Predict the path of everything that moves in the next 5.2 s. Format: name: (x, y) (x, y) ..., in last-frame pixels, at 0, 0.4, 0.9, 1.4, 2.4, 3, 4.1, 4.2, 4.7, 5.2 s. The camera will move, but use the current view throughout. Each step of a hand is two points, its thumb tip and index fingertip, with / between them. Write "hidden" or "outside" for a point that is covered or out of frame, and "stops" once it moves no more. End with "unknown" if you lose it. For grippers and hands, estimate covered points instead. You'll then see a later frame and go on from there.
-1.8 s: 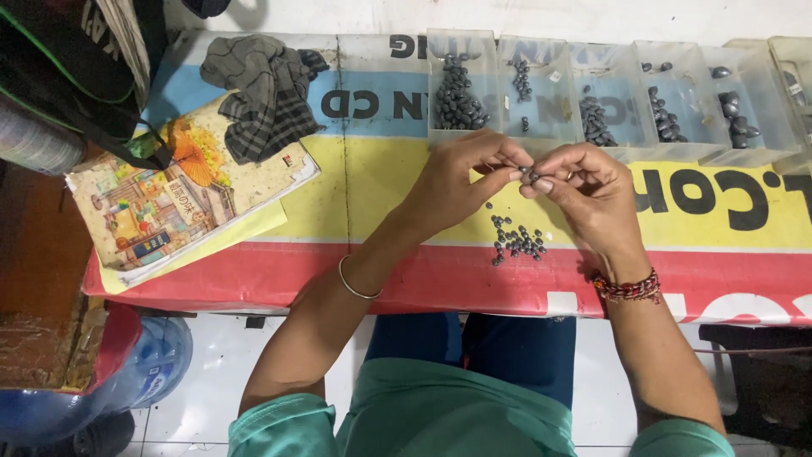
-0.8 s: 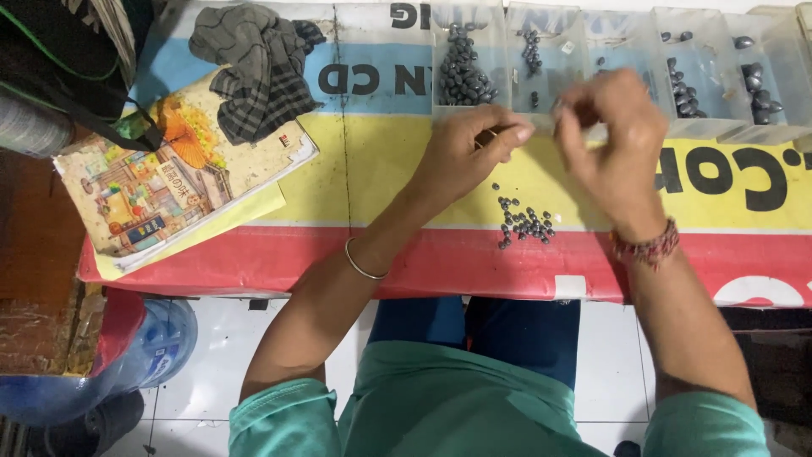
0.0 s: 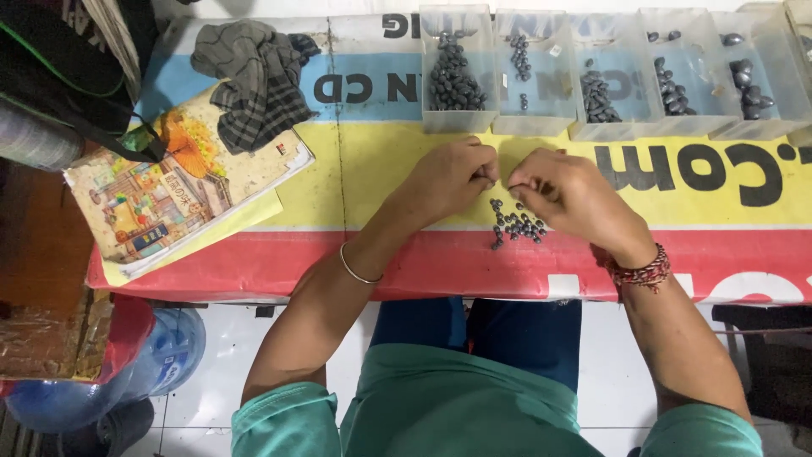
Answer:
left hand: (487, 181)/(486, 178) (511, 141)/(514, 136) (514, 144)/(513, 135) (517, 143)/(518, 136) (493, 185)/(501, 186) (495, 194)/(490, 192) (525, 169)/(528, 168) (526, 167)/(528, 166) (528, 163)/(528, 163) (504, 107)/(500, 102)
right hand: (515, 194)/(510, 184) (519, 155)/(520, 138) (521, 149)/(530, 136) (519, 154)/(530, 145) (534, 146)/(527, 154) (512, 200)/(508, 192) (533, 175)/(537, 158) (536, 173)/(539, 158) (545, 162)/(542, 153) (559, 101)/(561, 94)

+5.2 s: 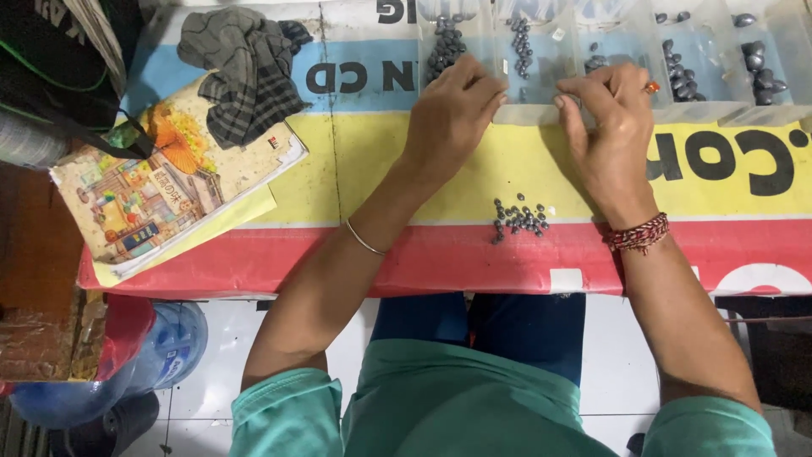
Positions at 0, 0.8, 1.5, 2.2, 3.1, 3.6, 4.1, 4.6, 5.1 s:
small dark metal bead: hidden hidden (538, 169) (545, 167) (549, 161) (501, 135) hidden hidden hidden
left hand: (504, 96)/(500, 90) (492, 202)/(495, 200) (533, 174)/(531, 167) (537, 175)/(537, 168) (541, 163)/(537, 164) (508, 105)/(509, 92) (485, 137)/(491, 140) (500, 205)/(497, 202) (494, 212)/(500, 218)
right hand: (562, 89)/(564, 81) (529, 204)/(518, 197) (543, 179)/(546, 162) (551, 169)/(550, 159) (554, 156)/(553, 155) (564, 94)/(561, 97) (530, 143)/(513, 126) (530, 137)/(530, 144) (575, 79)/(575, 78)

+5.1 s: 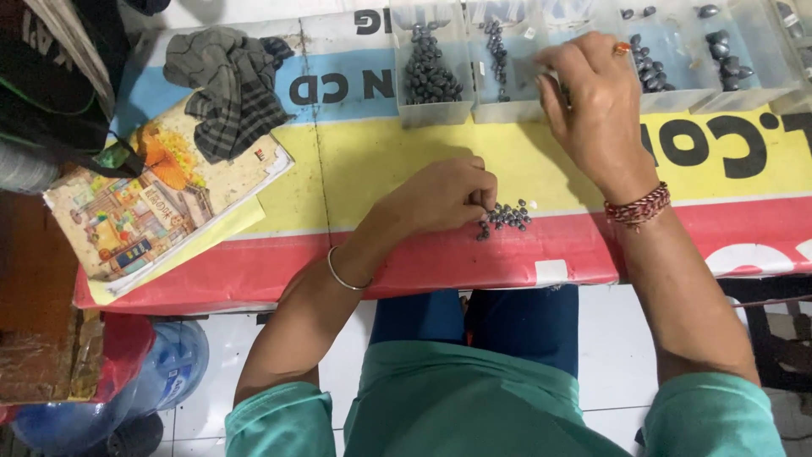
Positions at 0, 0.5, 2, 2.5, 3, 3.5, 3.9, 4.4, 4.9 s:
small dark metal bead: hidden (521, 201) (519, 161) (521, 159) (536, 107) hidden hidden hidden hidden
left hand: (477, 209)/(484, 215) (477, 210)/(478, 210) (509, 159)/(513, 155) (512, 157)/(513, 157) (512, 160)/(512, 165) (496, 198)/(493, 206) (492, 193)/(486, 190) (493, 164)/(498, 158) (489, 166)/(496, 161)
right hand: (543, 76)/(543, 75) (530, 203)/(515, 200) (516, 168)/(520, 154) (515, 164)/(521, 153) (538, 100)/(538, 100) (517, 209)/(511, 202) (514, 212)/(514, 206) (510, 219)/(513, 213) (497, 214)/(492, 207)

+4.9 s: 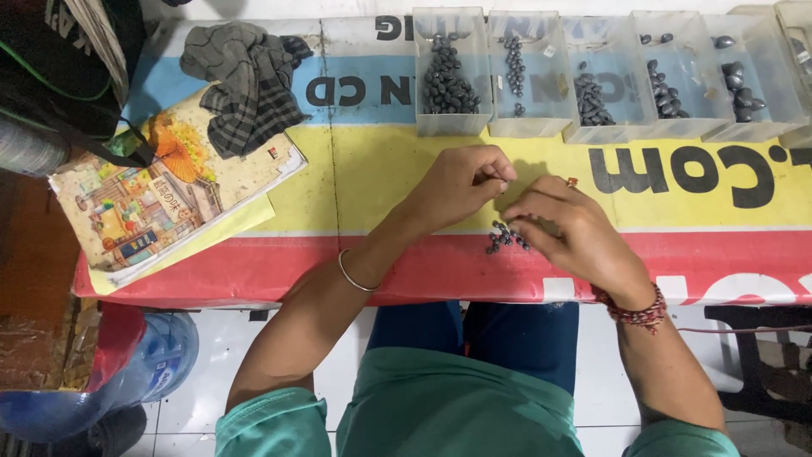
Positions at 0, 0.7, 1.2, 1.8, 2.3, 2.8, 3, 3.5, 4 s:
left hand: (504, 181)/(511, 176) (524, 186)/(529, 177) (527, 189)/(528, 184) (519, 193)/(518, 196) (496, 236)/(495, 227) (492, 238)/(487, 230) (490, 224)/(484, 219) (493, 197)/(484, 196) (495, 138)/(498, 133)
right hand: (510, 230)/(505, 222) (534, 196)/(537, 180) (535, 195)/(543, 183) (568, 79)/(566, 76) (519, 242)/(515, 229) (512, 233)/(508, 230) (506, 229)/(505, 227) (507, 221)/(502, 212) (507, 146)/(502, 128)

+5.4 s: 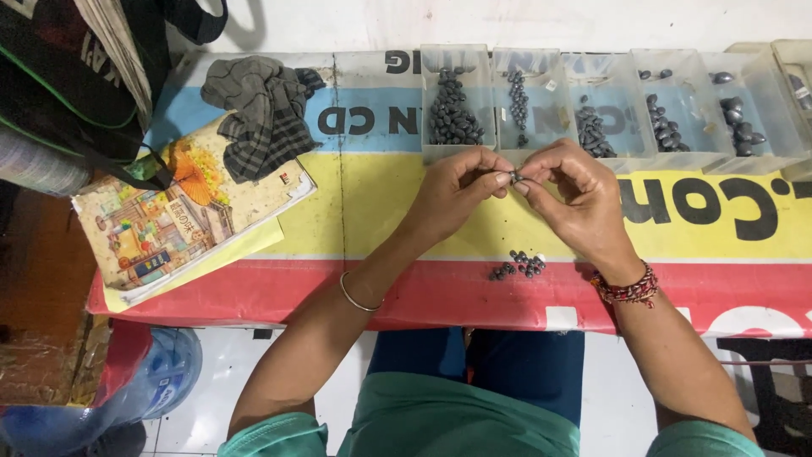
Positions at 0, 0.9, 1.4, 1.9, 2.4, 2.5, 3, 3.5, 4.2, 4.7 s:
left hand: (505, 176)/(511, 173) (506, 179)/(512, 177) (506, 183)/(510, 182) (505, 179)/(511, 179) (507, 179)/(513, 180) (507, 179)/(513, 181) (511, 181)/(519, 186) (505, 253)/(514, 253) (497, 214)/(497, 211) (490, 210)/(492, 209)
right hand: (515, 183)/(521, 171) (516, 181)/(523, 174) (516, 183)/(522, 176) (520, 182)/(525, 175) (516, 184)/(521, 176) (516, 183)/(521, 175) (534, 173)/(535, 178) (550, 157)/(552, 165) (516, 257)/(507, 256) (515, 230)/(513, 227)

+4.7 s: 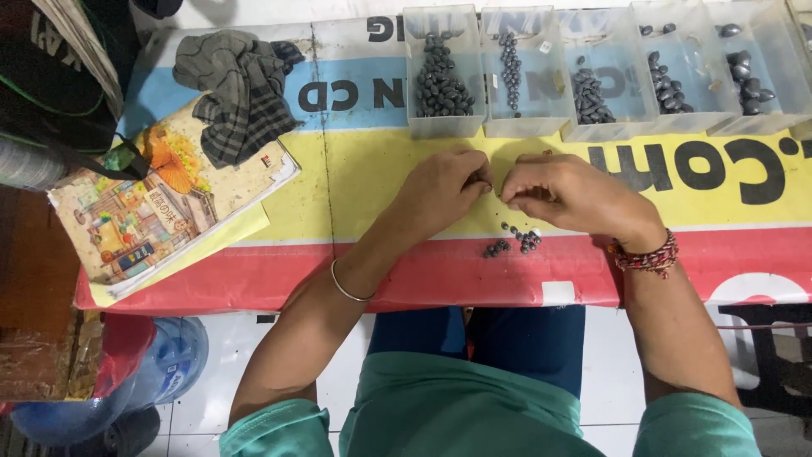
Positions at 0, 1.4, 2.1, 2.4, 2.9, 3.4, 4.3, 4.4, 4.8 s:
small dark metal bead: hidden (475, 152) (503, 144) (506, 143) (503, 149) hidden hidden hidden hidden
left hand: (483, 184)/(485, 183) (462, 156)/(465, 153) (492, 140)/(498, 133) (492, 138)/(501, 131) (492, 143)/(501, 139) (511, 182)/(513, 180) (494, 188)/(491, 187) (495, 182)/(498, 177) (508, 172)/(510, 166)
right hand: (510, 203)/(507, 201) (482, 155)/(484, 151) (506, 151)/(508, 138) (510, 148)/(514, 135) (503, 148)/(505, 143) (546, 91)/(544, 86) (525, 218)/(515, 224) (522, 209)/(512, 208) (532, 164)/(524, 152)

